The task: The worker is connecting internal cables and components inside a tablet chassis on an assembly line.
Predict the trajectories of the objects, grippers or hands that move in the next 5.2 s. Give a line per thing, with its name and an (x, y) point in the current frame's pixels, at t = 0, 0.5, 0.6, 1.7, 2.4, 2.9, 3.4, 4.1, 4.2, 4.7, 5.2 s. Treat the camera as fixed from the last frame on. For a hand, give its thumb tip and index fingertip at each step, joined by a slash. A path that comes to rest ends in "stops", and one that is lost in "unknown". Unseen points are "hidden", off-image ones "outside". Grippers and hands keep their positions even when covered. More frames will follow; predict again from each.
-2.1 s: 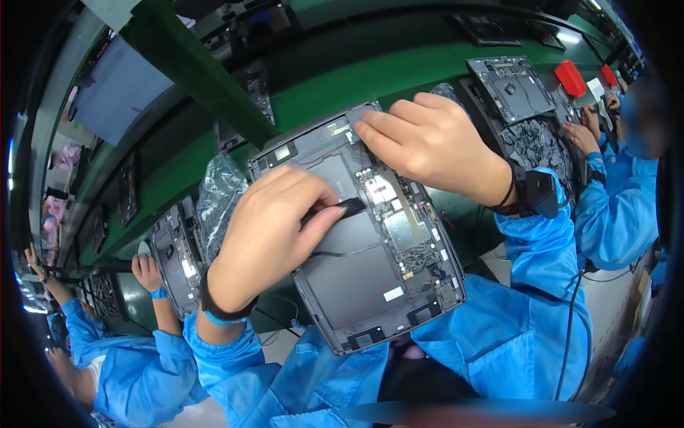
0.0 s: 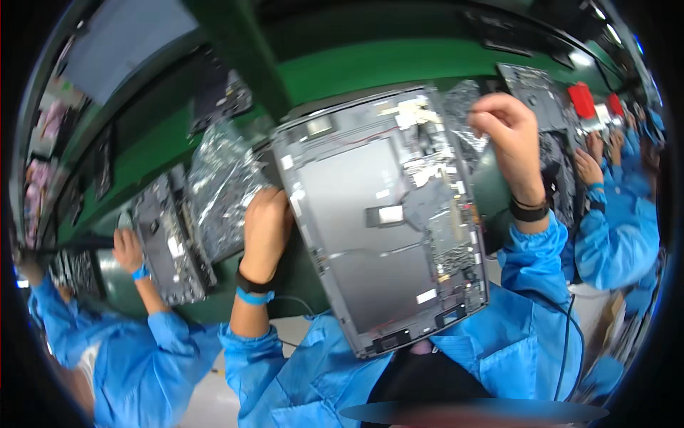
tiny dark button strip: hidden hidden hidden (249, 207) (373, 140) (395, 78) (399, 92) (396, 93) hidden hidden hidden
left hand: (291, 205)/(292, 200) (298, 206)/(302, 195) (299, 209)/(301, 197) (230, 203)/(234, 193) (344, 131)/(345, 121) (379, 86)/(375, 61) (380, 97)/(373, 94) (388, 101)/(372, 102) (390, 98)/(373, 100) (392, 99)/(371, 101) (394, 101)/(384, 97)
right hand: (480, 118)/(476, 110) (429, 101)/(435, 93) (426, 104)/(427, 93) (435, 98)/(419, 83) (404, 145)/(409, 134) (418, 77)/(431, 66) (420, 97)/(424, 89) (413, 100)/(417, 89) (410, 99)/(414, 88) (409, 99)/(416, 90) (418, 98)/(418, 83)

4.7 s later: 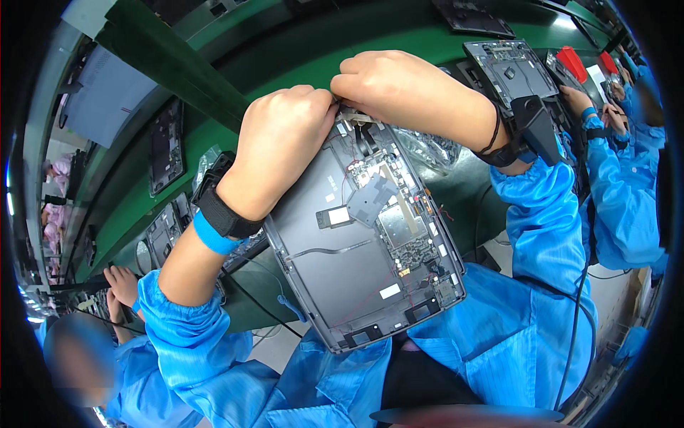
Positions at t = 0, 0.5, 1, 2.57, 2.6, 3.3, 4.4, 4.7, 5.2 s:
gray plastic cover plate: (371, 200) (371, 200) (380, 196) (359, 112) (357, 113) (355, 117) (361, 112) (362, 115) (356, 112)
left hand: (333, 109)/(314, 116) (331, 111)/(322, 109) (355, 234)/(362, 189) (319, 118)/(333, 103) (319, 119)/(333, 103) (296, 152)/(290, 143) (317, 181)/(338, 123) (325, 185)/(342, 133) (312, 175)/(335, 133)
right hand: (351, 104)/(354, 94) (359, 101)/(353, 87) (405, 150)/(403, 138) (397, 149)/(367, 121) (396, 150)/(367, 122) (395, 135)/(375, 118) (399, 125)/(369, 112) (392, 136)/(375, 120) (394, 138)/(388, 124)

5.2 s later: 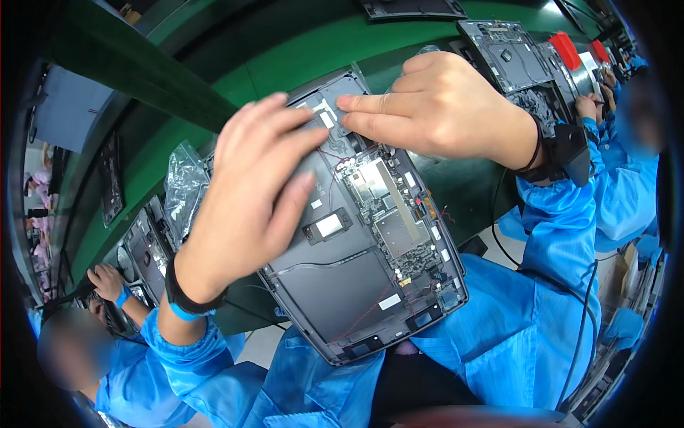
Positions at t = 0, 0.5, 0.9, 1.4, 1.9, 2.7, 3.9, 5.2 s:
gray tablet chassis: (413, 9) (413, 9) (413, 9) (413, 9) (413, 9) (413, 9) (413, 9) (238, 45)
left hand: (295, 178)/(320, 127) (297, 106)/(304, 83) (286, 113)/(301, 83) (308, 88)/(308, 82) (305, 79)/(299, 70) (309, 83)/(307, 73) (231, 235)/(185, 163) (242, 231)/(220, 205)
right hand: (388, 131)/(382, 115) (390, 127)/(381, 105) (380, 137)/(378, 112) (372, 121)/(359, 102) (396, 106)/(398, 97) (382, 117)/(376, 103) (423, 142)/(403, 80) (260, 30)/(252, 20)

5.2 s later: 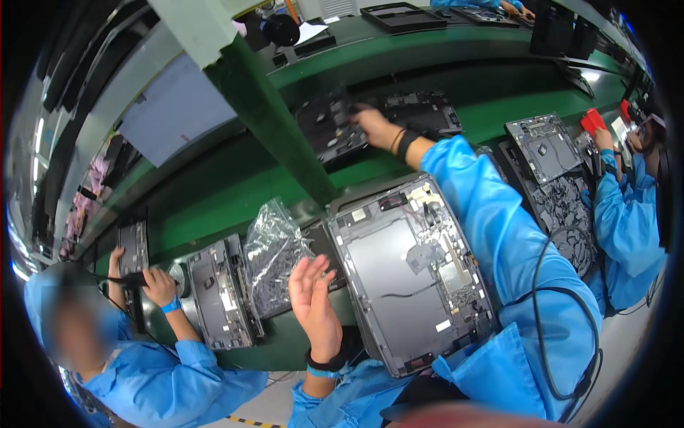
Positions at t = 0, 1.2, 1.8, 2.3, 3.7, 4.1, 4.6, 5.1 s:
gray tablet chassis: (326, 126) (426, 117) (362, 268) (363, 289) (399, 287) stops
left hand: (321, 280)/(304, 256) (379, 168)/(375, 169) (288, 258)/(305, 243) (295, 301)/(285, 294) (289, 301)/(291, 287) (319, 265)/(317, 259) (346, 265)/(341, 255) (315, 261)/(312, 255)
right hand: (346, 117)/(339, 106) (496, 103)/(492, 99) (477, 216)/(474, 212) (458, 235)/(460, 231) (433, 182)/(416, 171) (440, 181)/(427, 169) (458, 173)/(445, 156) (472, 197)/(461, 188)

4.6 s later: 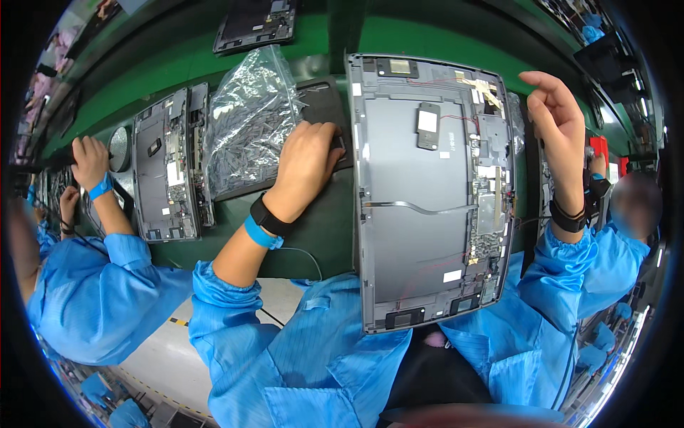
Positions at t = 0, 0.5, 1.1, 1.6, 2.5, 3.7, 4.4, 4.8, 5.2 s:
gray plastic cover plate: (493, 137) (493, 137) (493, 137) (493, 137) (493, 137) (487, 117) (483, 90) stops
tiny dark button strip: hidden hidden (541, 103) (491, 69) (468, 74) hidden hidden hidden hidden
left hand: (335, 152)/(334, 137) (302, 133)/(300, 126) (531, 110)/(528, 32) (447, 58)/(443, 48) (462, 72)/(459, 65) (465, 64)/(460, 60) (457, 63)/(457, 52) (454, 66)/(464, 62) (450, 67)/(460, 63)
right hand: (530, 100)/(521, 76) (544, 131)/(540, 115) (558, 118)/(538, 84) (501, 78)/(496, 61) (488, 84)/(492, 77) (494, 172)/(500, 138) (496, 134)/(501, 116) (494, 133)/(500, 118) (493, 131)/(498, 127)

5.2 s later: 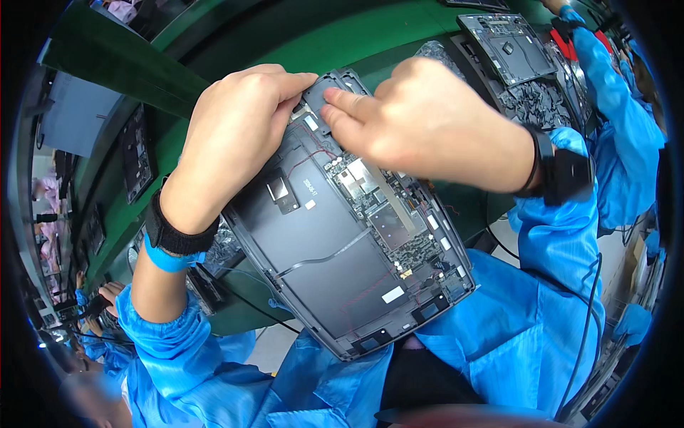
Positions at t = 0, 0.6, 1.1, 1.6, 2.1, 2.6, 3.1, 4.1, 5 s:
gray tablet chassis: (347, 219) (347, 219) (347, 219) (347, 219) (347, 219) (360, 203) (325, 145) (168, 265) (168, 265)
gray tablet chassis: hidden hidden hidden hidden hidden hidden hidden outside (405, 4)
gray plastic cover plate: (324, 98) (330, 103) (324, 87) (325, 95) (336, 85) hidden hidden hidden hidden
left hand: (290, 101)/(303, 84) (287, 103)/(306, 81) (285, 106)/(302, 74) (289, 107)/(305, 86) (231, 122)/(233, 77) (320, 222)/(279, 187) (261, 169)/(214, 123) (248, 213)/(243, 198) (236, 228)/(237, 214)
right hand: (366, 130)/(369, 123) (387, 139)/(342, 112) (364, 104)/(342, 89) (370, 126)/(365, 111) (402, 104)/(366, 65) (450, 163)/(420, 124) (423, 66)/(380, 52) outside (441, 6)/(450, 4)

